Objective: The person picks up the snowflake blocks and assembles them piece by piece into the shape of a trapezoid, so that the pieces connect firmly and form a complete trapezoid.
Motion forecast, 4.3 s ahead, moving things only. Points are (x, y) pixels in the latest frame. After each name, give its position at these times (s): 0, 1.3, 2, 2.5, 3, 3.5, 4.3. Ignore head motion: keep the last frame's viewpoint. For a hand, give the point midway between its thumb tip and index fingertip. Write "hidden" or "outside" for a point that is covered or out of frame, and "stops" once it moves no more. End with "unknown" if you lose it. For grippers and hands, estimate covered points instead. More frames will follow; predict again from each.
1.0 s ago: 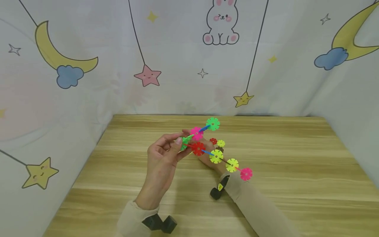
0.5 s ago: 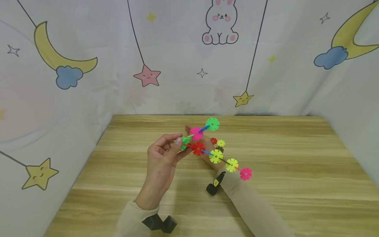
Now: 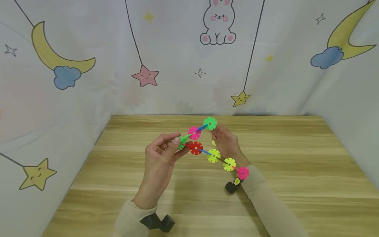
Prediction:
red snowflake block: hidden (230, 134) (232, 136) (236, 136) (239, 135) (238, 133) (232, 129)
right hand: (214, 123) (226, 130) (227, 133) (228, 135) (233, 132) (232, 130) (228, 126)

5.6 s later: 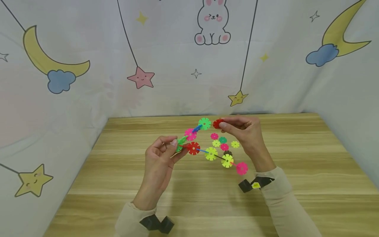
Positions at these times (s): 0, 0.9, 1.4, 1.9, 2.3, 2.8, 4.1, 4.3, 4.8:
multicolored snowflake block assembly: (194, 148) (199, 150) (195, 160) (191, 173) (191, 175) stops
red snowflake block: (219, 124) (216, 124) (207, 133) (196, 142) stops
left hand: (175, 140) (180, 142) (183, 138) (184, 141) stops
right hand: (217, 124) (215, 125) (206, 134) (196, 143) (195, 145) (195, 147) (230, 134) (231, 138) (232, 140)

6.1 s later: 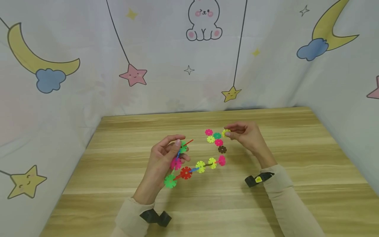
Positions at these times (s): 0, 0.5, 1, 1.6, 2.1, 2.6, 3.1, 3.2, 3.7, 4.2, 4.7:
red snowflake block: (189, 142) (190, 143) (194, 146) (195, 148) (193, 148) (191, 149) (190, 146) (189, 146) hidden hidden hidden
yellow snowflake block: (226, 133) (216, 134) (209, 138) (203, 144) (200, 145) (199, 146) (198, 144) (198, 144) (192, 147) stops
left hand: (180, 140) (183, 141) (186, 143) (188, 145) (186, 144) (186, 144) (185, 141) (184, 141) (186, 142) (184, 141) (182, 141)
right hand: (221, 131) (213, 131) (205, 135) (201, 140) (198, 143) (196, 143) (196, 141) (196, 140) (190, 144) (200, 135) (216, 135)

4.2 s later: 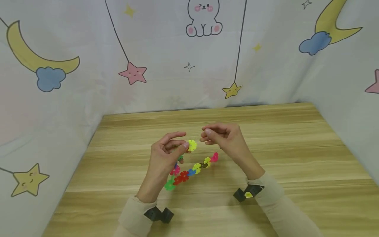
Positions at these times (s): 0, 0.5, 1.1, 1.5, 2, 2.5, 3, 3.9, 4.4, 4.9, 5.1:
multicolored snowflake block assembly: (184, 176) (184, 177) (184, 178) (184, 178) (185, 179) (186, 180) (186, 182) (186, 187) (190, 185) stops
yellow snowflake block: (192, 145) (191, 146) (192, 146) (192, 146) (193, 147) (193, 147) (194, 148) (197, 152) stops
brown snowflake block: (223, 146) (223, 146) (225, 145) (226, 145) (221, 141) (218, 139) (213, 140) (204, 147) stops
left hand: (184, 138) (183, 139) (183, 139) (184, 140) (185, 140) (186, 142) (187, 143) (190, 146) stops
right hand: (200, 132) (217, 132) (219, 140) (220, 139) (216, 140) (214, 136) (209, 139) (201, 146) stops

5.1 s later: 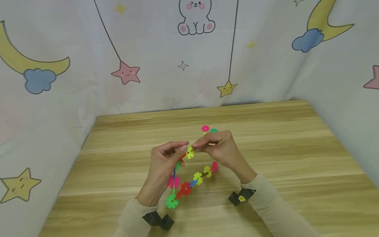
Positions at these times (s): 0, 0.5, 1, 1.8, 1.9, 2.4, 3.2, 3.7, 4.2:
pink snowflake block: (215, 139) (215, 139) (215, 139) (216, 141) (218, 140) (213, 137) (207, 141) (204, 144) (202, 145)
right hand: (193, 147) (212, 126) (213, 132) (212, 137) (212, 137) (208, 134) (202, 136) (199, 139) (196, 141)

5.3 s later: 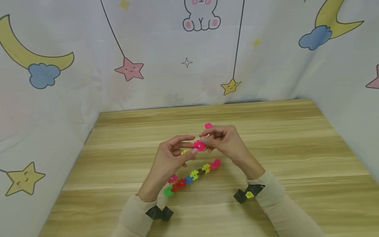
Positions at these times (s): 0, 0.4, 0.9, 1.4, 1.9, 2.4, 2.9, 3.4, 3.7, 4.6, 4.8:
multicolored snowflake block assembly: (181, 184) (181, 184) (181, 184) (182, 184) (182, 184) (182, 184) (184, 186) (184, 180) (182, 174) (185, 178) (184, 178)
yellow snowflake block: (185, 153) (184, 152) (184, 153) (185, 154) (186, 156) (185, 156) (184, 155) (183, 146) (184, 137) (190, 141) (190, 142)
pink snowflake block: (200, 145) (197, 144) (195, 143) (195, 143) (196, 143) (194, 142) (192, 140) (192, 130) (194, 121) (202, 126) (202, 126)
dark green snowflake block: (216, 129) (216, 129) (216, 129) (217, 130) (221, 132) (219, 130) (212, 131) (209, 130) (215, 121) (212, 126) (211, 126)
left hand: (192, 143) (190, 143) (190, 142) (189, 142) (189, 142) (189, 141) (187, 138) (187, 128) (189, 120) (196, 125) (197, 126)
right hand: (198, 138) (214, 123) (216, 127) (213, 127) (215, 129) (215, 129) (209, 130) (207, 130) (213, 124) (209, 129) (209, 130)

